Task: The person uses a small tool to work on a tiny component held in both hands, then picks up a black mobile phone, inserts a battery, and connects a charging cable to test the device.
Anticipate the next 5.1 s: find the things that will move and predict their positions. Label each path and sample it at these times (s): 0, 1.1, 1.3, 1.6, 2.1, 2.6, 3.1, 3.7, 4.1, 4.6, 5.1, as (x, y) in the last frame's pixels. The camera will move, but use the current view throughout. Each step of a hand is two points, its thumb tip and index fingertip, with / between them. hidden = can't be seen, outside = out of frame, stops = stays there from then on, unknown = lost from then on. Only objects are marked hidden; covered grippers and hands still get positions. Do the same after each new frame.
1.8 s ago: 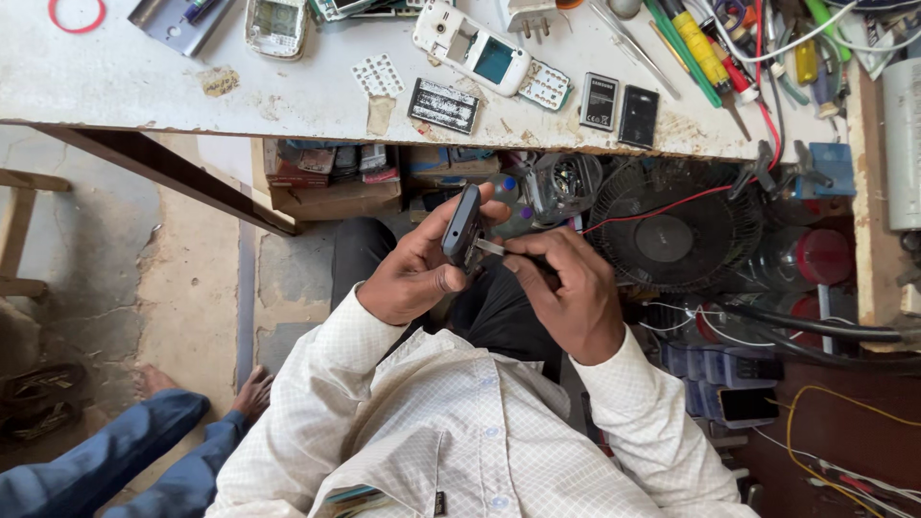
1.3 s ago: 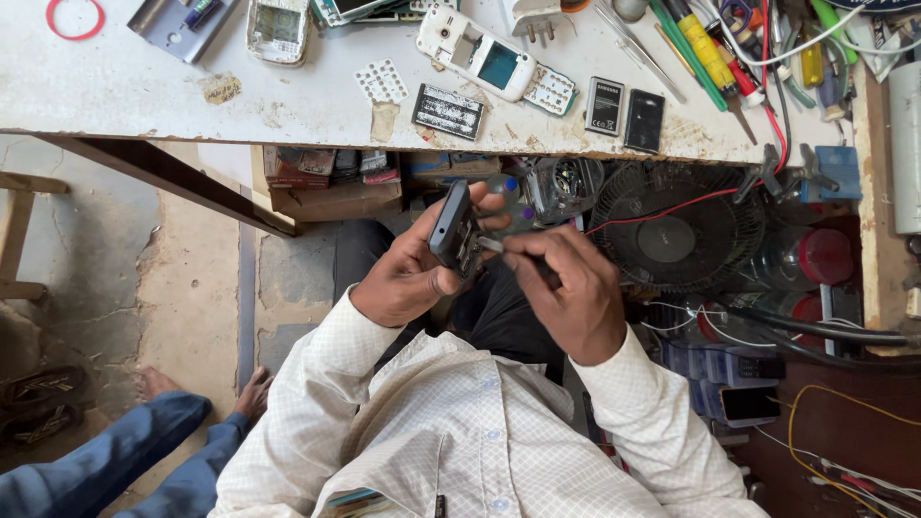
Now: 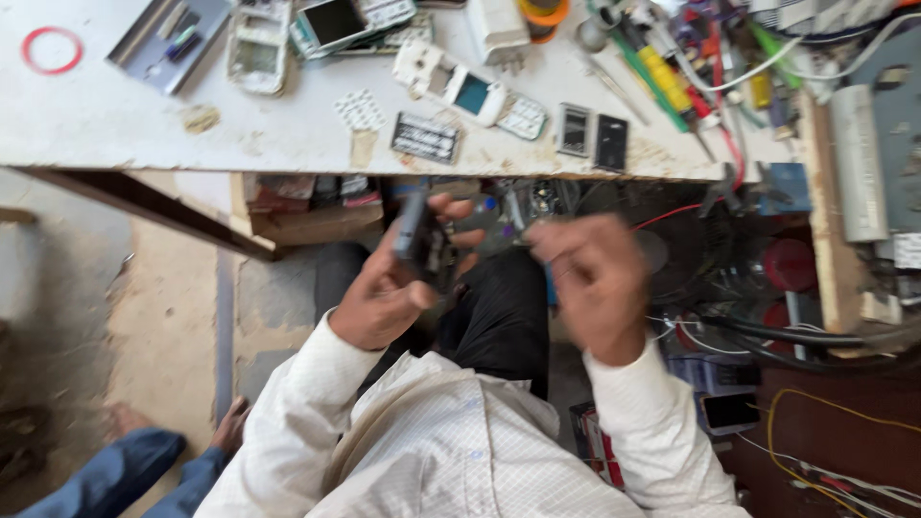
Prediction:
black keypad mobile phone: (423, 242) (444, 249) (452, 249) (458, 248) (469, 249) (466, 247) (445, 263) (410, 268) (432, 274) (442, 289) (484, 280)
black phone battery: (610, 142) (616, 227) (572, 260) (518, 295) (471, 272) (467, 269) hidden hidden hidden hidden hidden
white charging cable: (699, 344) (699, 344) (699, 344) (699, 344) (699, 344) (699, 344) (699, 344) (699, 344) (677, 330) (667, 347) (660, 296)
left hand: (421, 292)/(439, 197) (405, 247)/(465, 224) (413, 242)/(478, 228) (421, 239)/(481, 227) (428, 241)/(487, 237) (426, 236)/(485, 230) (427, 269)/(463, 212) (404, 276)/(400, 254) (440, 297)/(442, 270) (452, 306)/(458, 282) (484, 289)/(511, 272)
right hand: (550, 247)/(548, 244) (632, 232)/(632, 219) (598, 255)/(580, 249) (530, 273)/(525, 256) (460, 284)/(472, 236) (461, 305)/(459, 248) (536, 355)/(545, 316) (746, 354)/(756, 356) (670, 306)/(672, 305) (608, 301)/(601, 289) (646, 251)/(648, 233)

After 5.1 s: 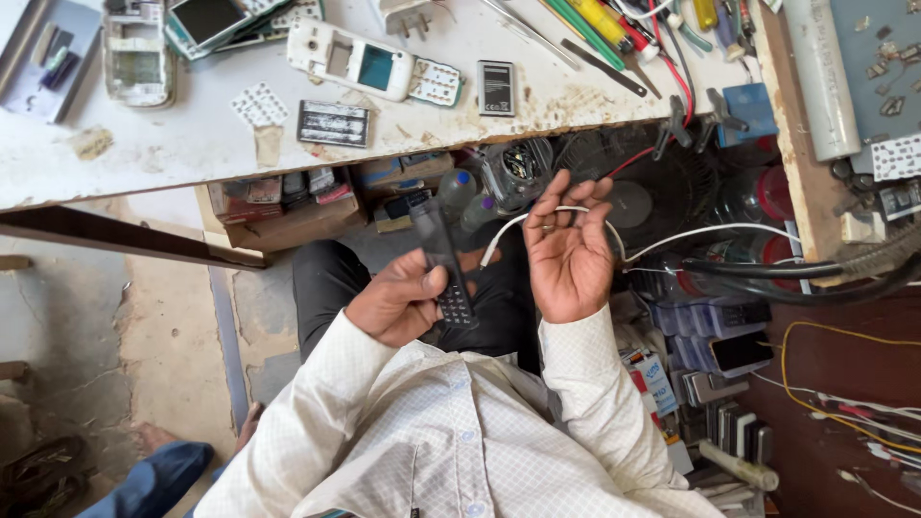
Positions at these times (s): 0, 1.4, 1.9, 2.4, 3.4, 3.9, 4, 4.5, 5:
black keypad mobile phone: (440, 262) (420, 243) (440, 233) (440, 235) (422, 230) (413, 233) (412, 231) (424, 233) (424, 232)
white charging cable: (622, 252) (618, 261) (596, 243) (593, 240) (591, 236) (589, 233) (596, 234) (606, 232) (605, 231)
left hand: (440, 271)/(468, 249) (411, 237)/(430, 234) (425, 228)/(443, 220) (424, 230)/(442, 222) (416, 226)/(435, 218) (417, 233)/(418, 219) (420, 234)/(419, 221) (431, 241)/(425, 223) (436, 241)/(425, 224)
right hand: (611, 205)/(610, 185) (496, 266)/(492, 233) (472, 268)/(475, 239) (471, 263)/(475, 241) (469, 263)/(472, 245) (471, 265)/(472, 245) (474, 267)/(476, 245) (487, 269)/(501, 251) (484, 272)/(500, 252)

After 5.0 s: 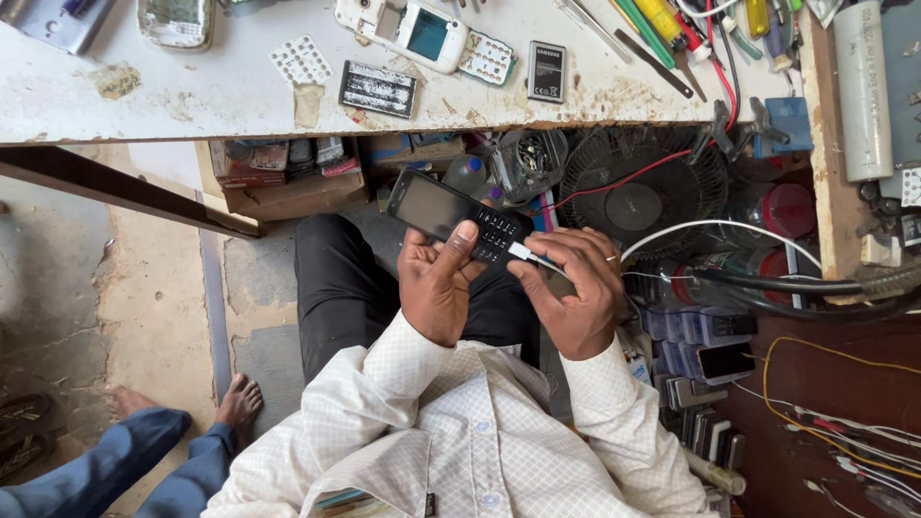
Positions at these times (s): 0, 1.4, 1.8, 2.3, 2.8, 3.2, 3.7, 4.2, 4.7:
black keypad mobile phone: (453, 217) (467, 204) (472, 208) (467, 204) (472, 200) stops
left hand: (466, 228)/(454, 209) (475, 236)/(467, 202) (479, 240)/(476, 201) (470, 239)/(467, 187) (457, 232)/(468, 181) stops
right hand: (512, 264)/(532, 245) outside (601, 397)/(619, 432) (483, 327)/(492, 291) (479, 309)/(485, 277) stops

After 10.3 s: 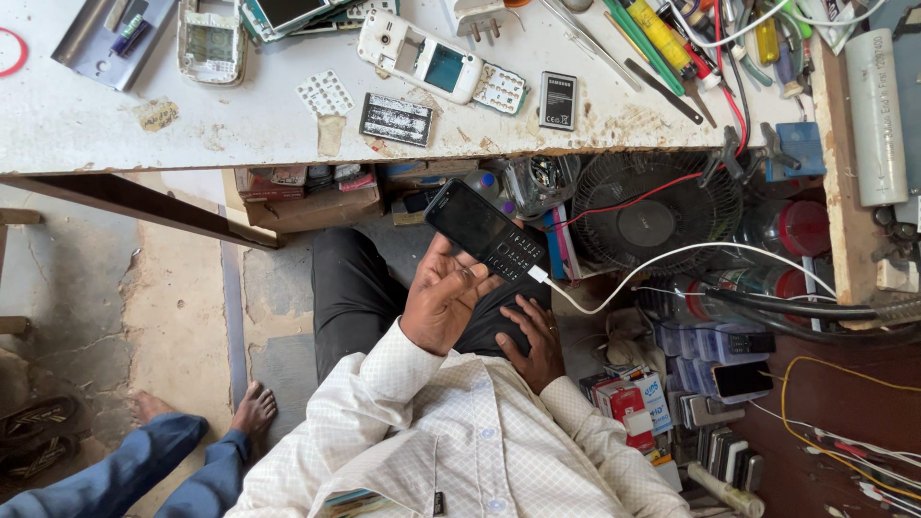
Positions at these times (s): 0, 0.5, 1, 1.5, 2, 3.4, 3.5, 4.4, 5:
right hand: (490, 330)/(497, 299) (490, 330)/(498, 300) (490, 329)/(498, 300) (489, 328)/(497, 298) (489, 331)/(494, 307) (532, 295)/(546, 279) stops

